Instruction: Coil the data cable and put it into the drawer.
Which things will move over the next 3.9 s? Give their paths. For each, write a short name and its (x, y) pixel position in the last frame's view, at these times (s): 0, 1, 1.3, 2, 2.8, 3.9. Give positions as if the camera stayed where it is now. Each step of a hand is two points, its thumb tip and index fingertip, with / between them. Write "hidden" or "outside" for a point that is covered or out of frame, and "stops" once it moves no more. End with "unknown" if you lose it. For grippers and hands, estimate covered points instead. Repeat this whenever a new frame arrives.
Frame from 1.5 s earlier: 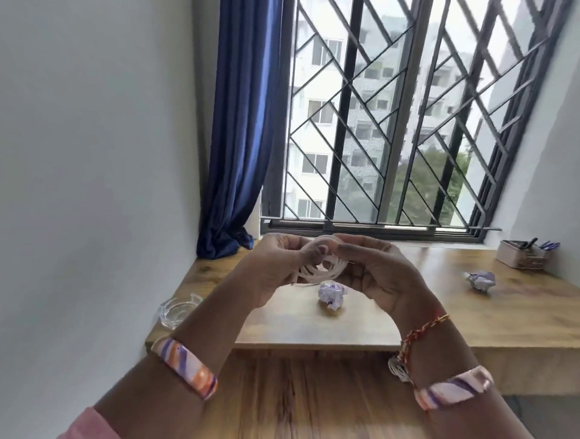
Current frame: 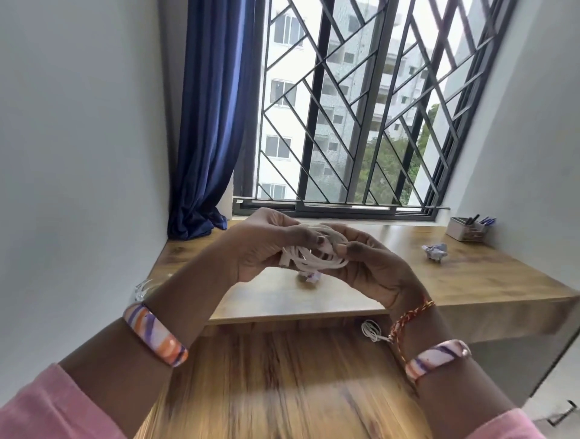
white data cable: (315, 249) (321, 244) (325, 237) (316, 227) (317, 227) (341, 227)
left hand: (326, 251)/(322, 250) (318, 202)/(317, 236) (322, 197)/(313, 233) (320, 215)/(320, 224) (305, 224)/(313, 227) (335, 207)/(319, 225)
right hand: (334, 251)/(307, 234) (317, 218)/(318, 220) (325, 217)/(329, 213) (364, 203)/(368, 209) (372, 192)/(364, 181) (335, 229)/(333, 225)

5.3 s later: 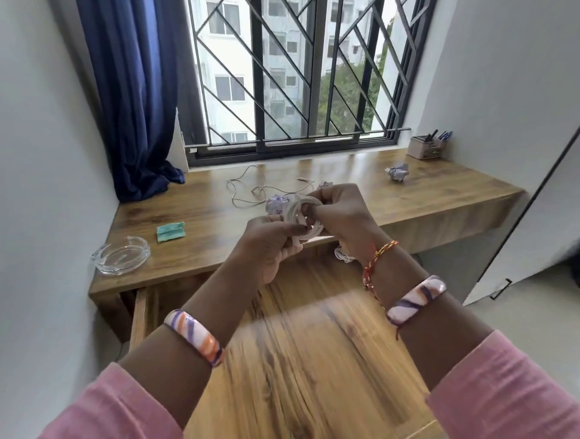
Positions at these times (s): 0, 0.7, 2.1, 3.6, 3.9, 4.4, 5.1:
white data cable: (302, 217) (329, 271) (414, 213) hidden hidden hidden (449, 258)
white data cable: (254, 188) (254, 188) (254, 188) (244, 159) (256, 103) (330, 132) (556, 110)
left hand: (312, 232)/(310, 223) (324, 294)/(326, 292) (350, 257)/(345, 254) (223, 183)/(221, 179) (201, 107)/(207, 117) outside outside
right hand: (300, 211)/(299, 209) (324, 289)/(317, 300) (371, 280)/(368, 282) (271, 145)/(273, 151) (302, 77)/(298, 82) (435, 56)/(438, 61) outside

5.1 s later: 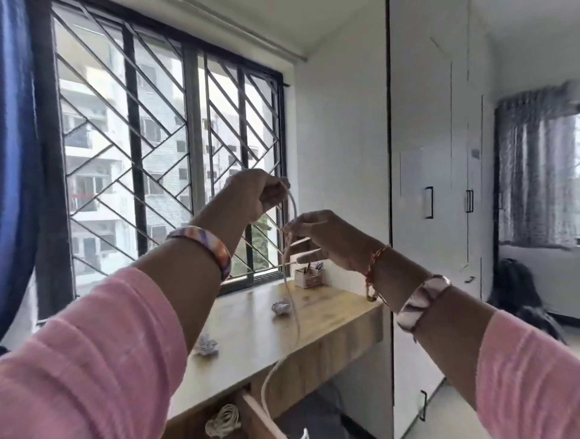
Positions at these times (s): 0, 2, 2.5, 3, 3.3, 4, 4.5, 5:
white data cable: (292, 272) (298, 209) (292, 222) (248, 209) (245, 219) (242, 182) (310, 247) (279, 246)
left hand: (279, 185)/(281, 186) (276, 170)/(288, 192) unknown
right hand: (284, 228)/(285, 235) (310, 209)/(321, 222) (318, 208)/(316, 209) (323, 235)/(320, 238) (284, 258)/(274, 250) (302, 257)/(290, 246) (322, 227)/(322, 227) (280, 268)/(275, 267)

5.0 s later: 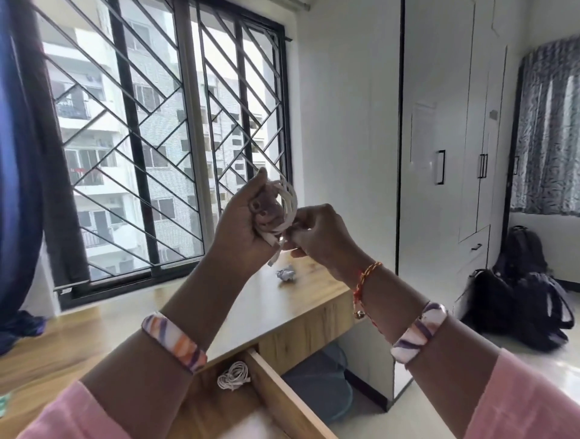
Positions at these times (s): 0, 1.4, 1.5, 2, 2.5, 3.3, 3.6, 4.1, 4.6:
white data cable: (281, 208) (246, 211) (236, 196) (228, 214) (193, 196) (220, 229) (224, 242) (208, 244) (195, 238)
left hand: (266, 172)/(262, 198) (251, 174)/(247, 185) (238, 165)/(238, 174) (229, 195)/(243, 210) (189, 171)/(204, 188) (229, 208)/(238, 221) (226, 216)/(241, 228) (215, 252)/(222, 234) (207, 250)/(214, 226)
right hand: (282, 231)/(277, 229) (288, 202)/(284, 202) (270, 217)/(267, 227) (251, 218)/(261, 215) (211, 246)/(200, 246) (208, 245)/(198, 228) (213, 244)/(209, 237) (221, 241)/(210, 244) (219, 235)/(203, 237)

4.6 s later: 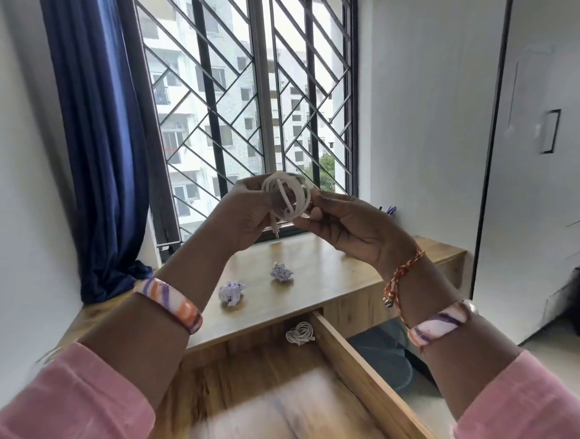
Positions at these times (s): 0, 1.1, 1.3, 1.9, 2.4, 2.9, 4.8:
white data cable: (286, 196) (282, 188) (289, 174) (342, 194) (396, 183) (423, 182) (329, 163)
left hand: (294, 208)/(301, 187) (272, 192)/(286, 184) (279, 192)/(288, 182) (340, 192)/(355, 196) (391, 179)/(402, 182) (471, 169)/(436, 189) (313, 151)/(314, 140)
right hand: (309, 193)/(296, 194) (327, 182)/(343, 181) (297, 190)/(314, 187) (341, 179)/(338, 157) (386, 184)/(415, 166) (424, 182)/(423, 170) (337, 189)/(342, 185)

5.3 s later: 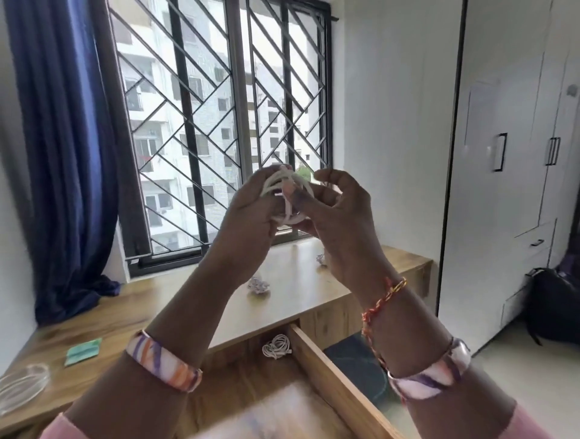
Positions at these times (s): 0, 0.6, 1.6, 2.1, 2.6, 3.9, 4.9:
white data cable: (287, 195) (301, 215) (330, 220) (317, 218) (284, 288) (281, 338) (267, 328)
right hand: (285, 184)/(306, 171) (303, 227)/(294, 220) (359, 209)/(342, 215) (354, 218)/(348, 214) (299, 274)/(292, 291) (285, 356)/(283, 346) (198, 361)/(192, 333)

